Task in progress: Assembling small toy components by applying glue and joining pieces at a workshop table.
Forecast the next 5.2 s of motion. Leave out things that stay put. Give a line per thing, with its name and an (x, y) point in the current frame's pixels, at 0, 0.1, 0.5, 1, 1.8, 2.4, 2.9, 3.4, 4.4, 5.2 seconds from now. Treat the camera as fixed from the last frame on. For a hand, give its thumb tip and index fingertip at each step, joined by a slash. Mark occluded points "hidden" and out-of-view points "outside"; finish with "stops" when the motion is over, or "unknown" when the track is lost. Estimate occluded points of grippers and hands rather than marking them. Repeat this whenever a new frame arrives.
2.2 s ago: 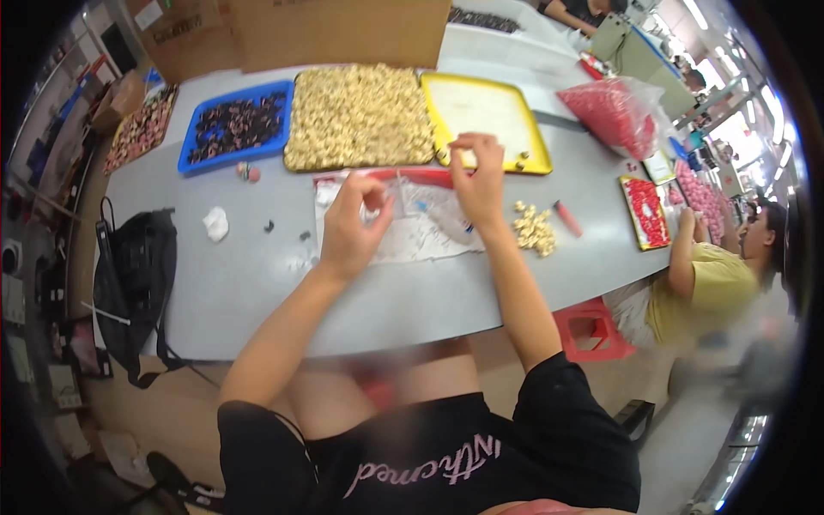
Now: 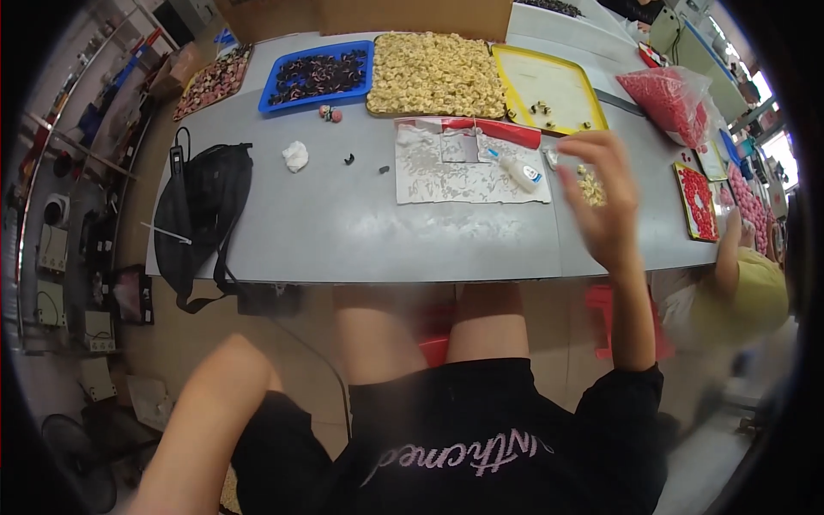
small glue bottle with blue nozzle: (520, 170) (520, 170) (521, 170) (551, 165) (543, 116) (545, 120) (551, 119) (537, 128) stops
black curved toy hair piece: (384, 169) (384, 169) hidden hidden hidden hidden (489, 154) stops
right hand: (570, 173)/(576, 152) (538, 183)/(546, 166) (523, 184)/(532, 165) (544, 177)/(555, 154) (559, 109)/(531, 109) (563, 113)/(533, 111) (567, 115)/(537, 109) (553, 114)/(533, 119) stops

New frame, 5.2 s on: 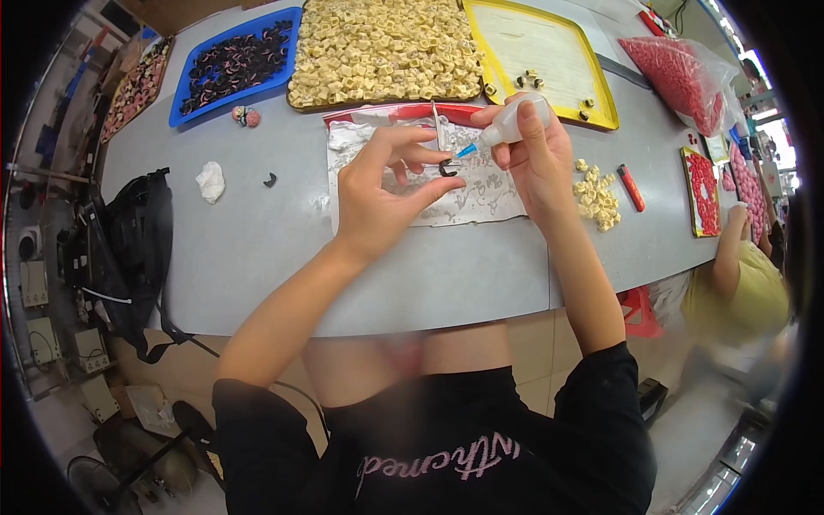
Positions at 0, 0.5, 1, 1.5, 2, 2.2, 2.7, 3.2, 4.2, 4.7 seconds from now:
small glue bottle with blue nozzle: (512, 122) (515, 122) (531, 118) (533, 194) (538, 206) stops
black curved toy hair piece: (447, 167) (446, 167) (444, 165) (434, 156) (438, 161) (435, 160) (428, 153) (431, 165) (447, 183) (449, 211)
cream toy head piece: hidden hidden hidden hidden hidden hidden (458, 132) (443, 164) (456, 184) (458, 211)
left hand: (456, 184)/(431, 140) (451, 182)/(422, 136) (453, 183)/(424, 138) (442, 172)/(409, 133) (445, 176)/(417, 141) (443, 173)/(418, 139) (438, 169)/(413, 136) (441, 181)/(423, 147) (448, 193)/(437, 163) (446, 211)/(450, 196)
right hand: (533, 100)/(506, 110) (535, 100)/(507, 104) (555, 96)/(526, 101) (509, 199)/(524, 179) (574, 162)/(581, 156) (570, 144)/(569, 136) (465, 142)/(462, 124) (458, 162)/(447, 150) (467, 182)/(436, 181) (463, 214)/(440, 217)

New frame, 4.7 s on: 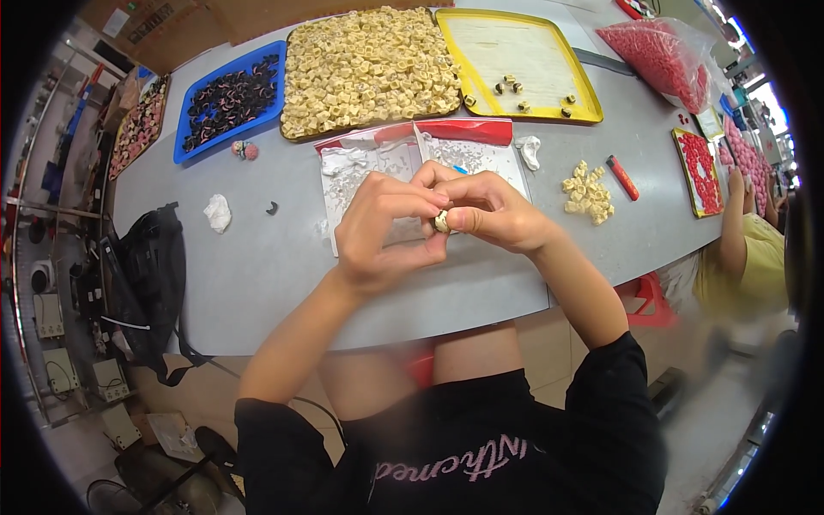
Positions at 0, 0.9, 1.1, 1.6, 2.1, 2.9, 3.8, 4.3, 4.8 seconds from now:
black curved toy hair piece: (434, 223) (433, 225) hidden hidden hidden hidden hidden (423, 189) (436, 185)
cream toy head piece: (443, 221) (441, 223) (419, 208) (421, 192) (434, 191) (431, 200) (411, 190) (430, 188) (440, 190)
left hand: (434, 222)/(432, 208) (436, 223)/(429, 211) (419, 213)/(408, 197) (420, 204)/(420, 181) (423, 199)/(443, 184) (422, 204)/(443, 190) (413, 197)/(416, 180) (418, 195)/(421, 178) (424, 202)/(387, 172)
right hand: (446, 224)/(427, 229) (444, 228)/(425, 234) (435, 209)/(414, 212) (433, 209)/(412, 178) (443, 202)/(432, 181) (437, 212)/(429, 192) (427, 201)/(417, 177) (436, 195)/(418, 188) (445, 200)/(429, 184)

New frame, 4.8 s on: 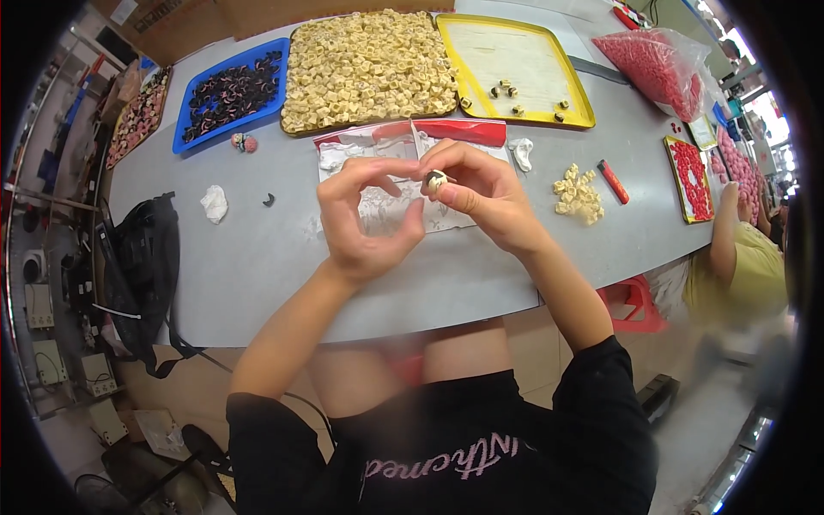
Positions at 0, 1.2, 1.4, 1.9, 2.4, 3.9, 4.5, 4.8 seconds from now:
black curved toy hair piece: (431, 179) (432, 182) (440, 194) (435, 218) (430, 229) hidden hidden hidden
cream toy head piece: (435, 184) (435, 187) (443, 200) (438, 225) (436, 235) hidden hidden hidden
left hand: (419, 196)/(385, 163) (398, 188)/(372, 172) (415, 223)/(425, 198) (435, 228)/(436, 214) (446, 246)/(428, 223) (370, 152)/(377, 138) (404, 381)/(370, 349) (354, 401)/(384, 381)
right hand: (440, 193)/(425, 178) (436, 202)/(425, 178) (442, 214)/(430, 189) (440, 244)/(428, 218) unknown

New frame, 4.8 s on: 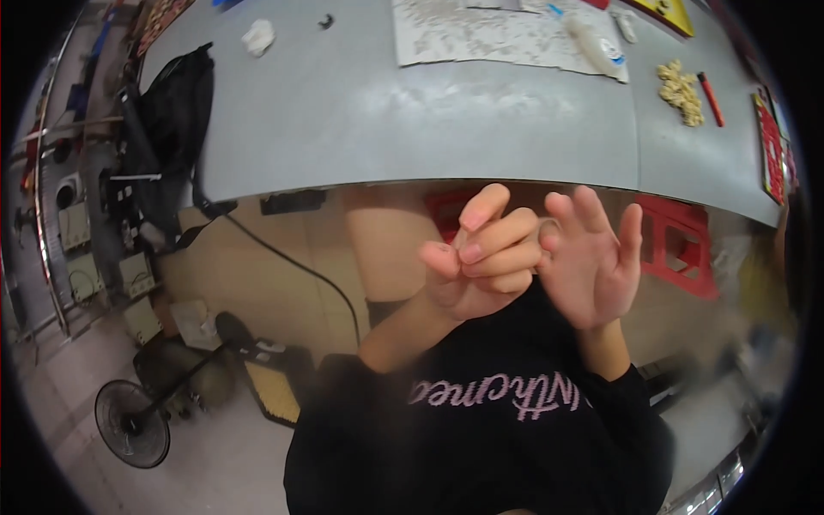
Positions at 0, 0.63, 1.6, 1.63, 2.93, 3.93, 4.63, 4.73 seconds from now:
left hand: (410, 251)/(458, 227) (372, 209)/(487, 128) (357, 288)/(432, 138) (360, 298)/(437, 139) (351, 236)/(478, 143) (317, 257)/(464, 145) (327, 267)/(463, 150) (367, 326)/(508, 128)
right hand: (638, 207)/(580, 179) (651, 202)/(579, 140) (551, 228)/(561, 193) (543, 217)/(552, 194) (561, 212)/(557, 198) (567, 224)/(571, 198) (587, 206)/(579, 190) (590, 211)/(578, 194)

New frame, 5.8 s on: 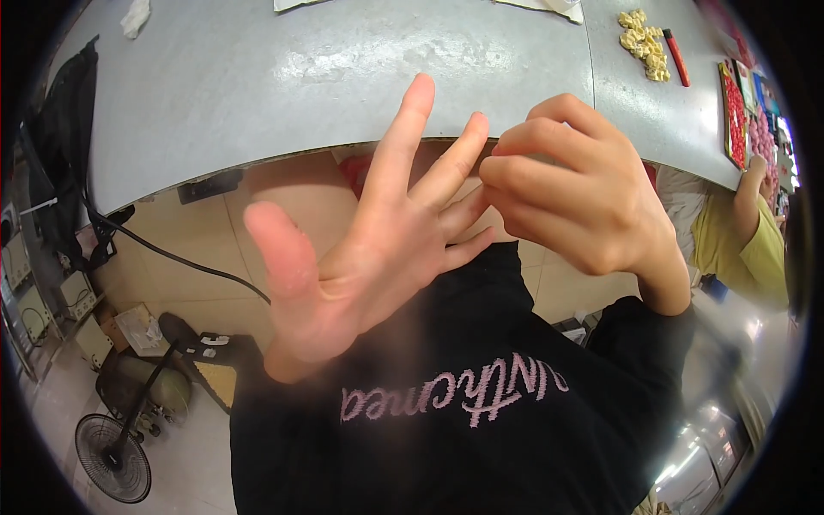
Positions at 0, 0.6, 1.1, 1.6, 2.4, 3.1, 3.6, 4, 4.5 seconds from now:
left hand: (203, 211)/(404, 97) (132, 203)/(360, 64) (153, 202)/(381, 78) (134, 264)/(378, 73) (158, 232)/(387, 81) (144, 338)/(383, 60) (170, 232)/(411, 55) (184, 263)/(414, 72) (244, 412)/(415, 97)
right hand: (519, 226)/(515, 190) (530, 200)/(529, 174) (529, 242)/(511, 187) (533, 173)/(526, 155) (513, 237)/(521, 198) (579, 169)/(581, 152) (591, 157)/(591, 137) (565, 169)/(557, 138) (533, 187)/(553, 149)

